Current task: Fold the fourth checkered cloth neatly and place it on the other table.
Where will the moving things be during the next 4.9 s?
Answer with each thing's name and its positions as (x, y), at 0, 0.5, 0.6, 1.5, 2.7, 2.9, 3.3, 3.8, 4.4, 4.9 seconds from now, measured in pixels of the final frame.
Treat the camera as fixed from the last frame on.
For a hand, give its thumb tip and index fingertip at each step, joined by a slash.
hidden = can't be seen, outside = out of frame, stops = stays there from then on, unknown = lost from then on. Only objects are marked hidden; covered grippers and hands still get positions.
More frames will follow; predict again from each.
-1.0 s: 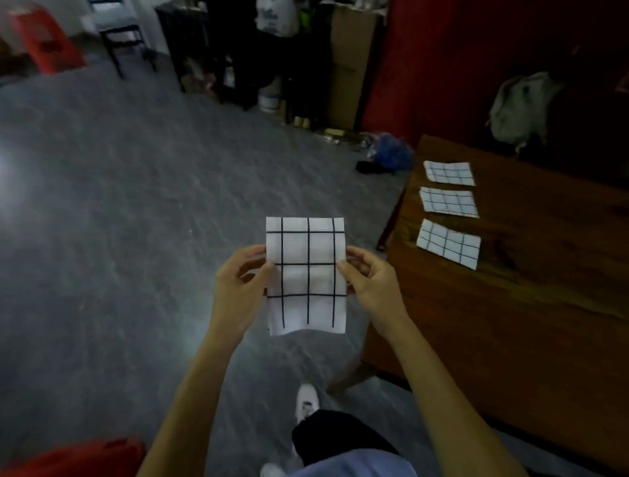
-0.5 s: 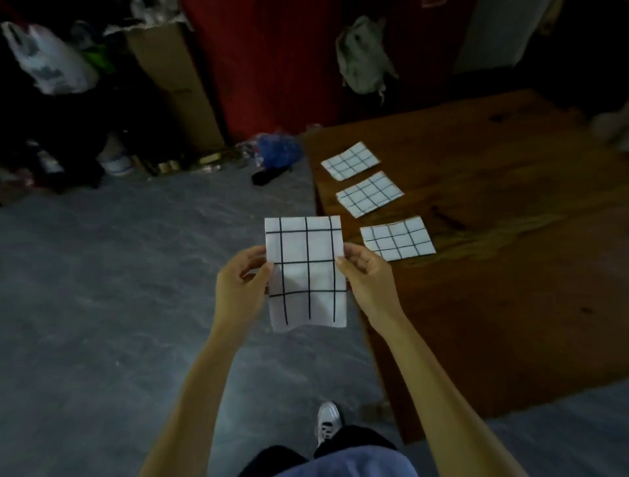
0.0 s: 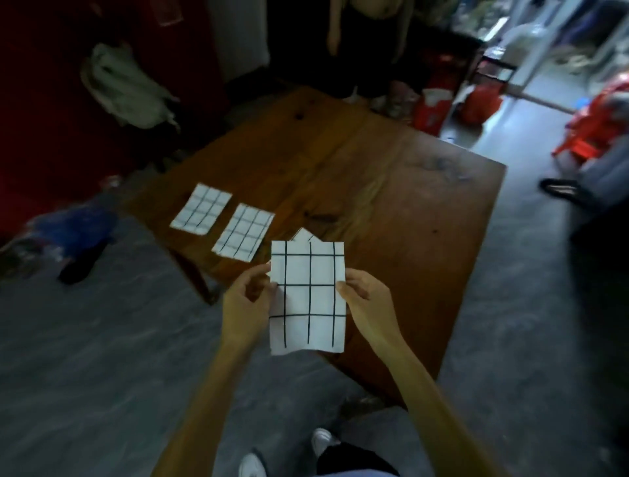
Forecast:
white checkered folded cloth: (308, 297) (358, 309) (362, 306) (361, 303) stops
white checkered folded cloth: (304, 237) (304, 237) (304, 237) (304, 237) (294, 261) stops
left hand: (272, 283)/(271, 267) (340, 282)/(343, 272) (346, 281)/(348, 271) (350, 279)/(351, 269) (278, 251)/(280, 241) (249, 231)/(251, 220) (232, 225)/(233, 216) (236, 223)/(240, 215) (197, 206)/(196, 198) (189, 202)/(189, 195)
right hand: (337, 283)/(334, 271) (387, 307)/(390, 299) (389, 304)/(392, 298) (381, 312)/(388, 303) (304, 271)/(312, 262) (281, 244)/(287, 235) (252, 238)/(263, 232) (243, 245)/(256, 238) (226, 222)/(232, 214) (197, 216)/(214, 209)

